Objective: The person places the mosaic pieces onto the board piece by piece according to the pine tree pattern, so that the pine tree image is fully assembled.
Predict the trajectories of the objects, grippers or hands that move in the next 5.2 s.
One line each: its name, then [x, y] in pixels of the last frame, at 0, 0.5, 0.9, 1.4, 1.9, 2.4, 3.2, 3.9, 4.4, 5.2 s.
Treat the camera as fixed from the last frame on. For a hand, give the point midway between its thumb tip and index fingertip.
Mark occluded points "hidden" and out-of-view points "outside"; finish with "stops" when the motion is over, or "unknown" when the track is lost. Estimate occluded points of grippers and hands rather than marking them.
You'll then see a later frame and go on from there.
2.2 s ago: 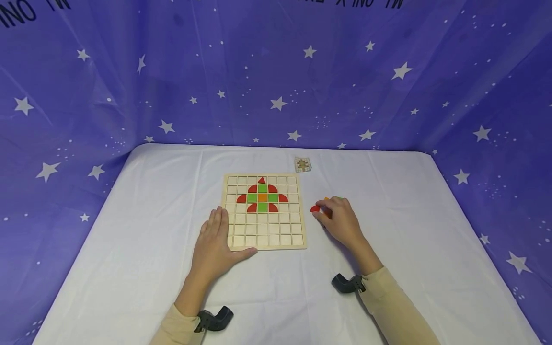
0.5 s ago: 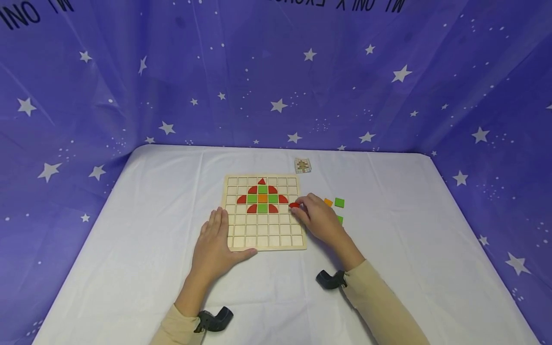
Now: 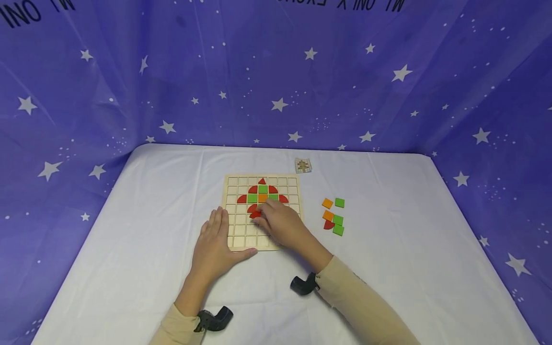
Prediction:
red quarter-circle tile: [254, 215] [245, 218] stops
right hand: [254, 218] [243, 220] [242, 220] [240, 221] [239, 221] [239, 221] [237, 221] [247, 217] [300, 212] [336, 221]

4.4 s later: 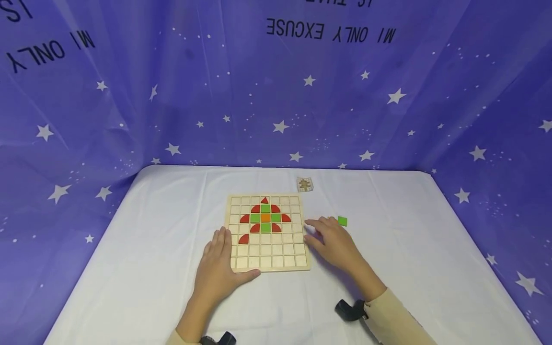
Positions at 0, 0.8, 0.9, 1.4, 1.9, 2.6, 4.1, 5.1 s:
green square tile: [341, 239] [341, 239] [341, 239] [341, 239] [341, 236] [342, 235] [324, 224] [254, 238]
right hand: [303, 231] [339, 240] [340, 243] [344, 241] [344, 237] [342, 236] [324, 227] [254, 241]

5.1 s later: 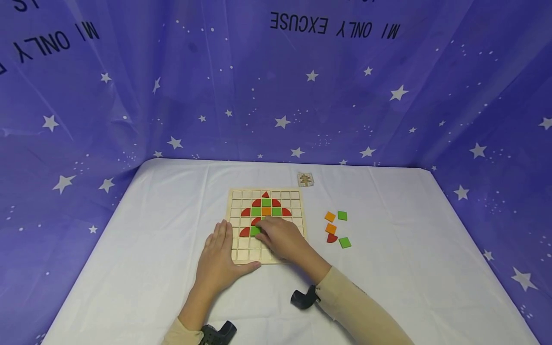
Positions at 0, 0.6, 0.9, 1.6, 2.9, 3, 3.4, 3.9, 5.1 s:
orange square tile: [330, 217] [330, 217] [330, 217] [330, 217] [330, 217] [330, 217] [330, 216] [329, 215] [273, 226]
right hand: [254, 234] [254, 235] [253, 234] [253, 234] [322, 216] [329, 216] [332, 218] [330, 218] [273, 230]

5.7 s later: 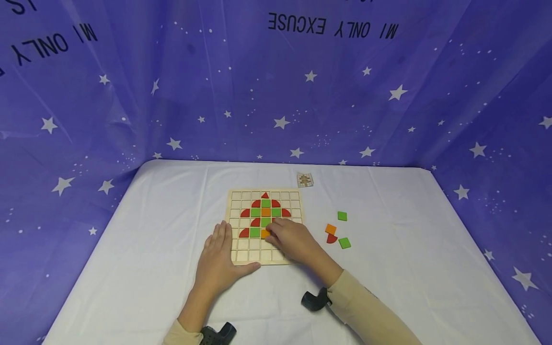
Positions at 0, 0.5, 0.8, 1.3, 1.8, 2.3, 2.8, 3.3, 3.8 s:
right hand: [264, 237] [264, 237] [265, 235] [265, 236] [265, 237] [279, 229] [327, 213] [339, 215] [336, 216]

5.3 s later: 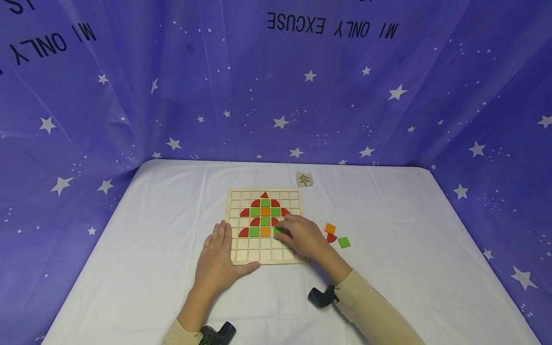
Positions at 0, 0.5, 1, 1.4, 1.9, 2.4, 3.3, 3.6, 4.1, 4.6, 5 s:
right hand: [274, 234] [273, 235] [273, 235] [272, 235] [272, 236] [280, 231] [326, 226] [328, 234] [329, 241] stops

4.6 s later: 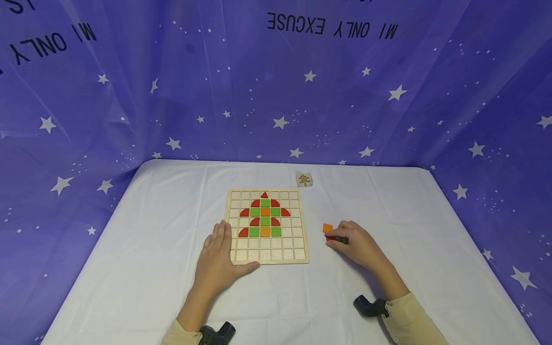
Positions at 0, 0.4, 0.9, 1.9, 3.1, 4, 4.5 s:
red quarter-circle tile: [330, 238] [329, 237] [330, 237] [328, 238] [289, 231] stops
right hand: [326, 242] [330, 242] [330, 243] [325, 241] [283, 235] stops

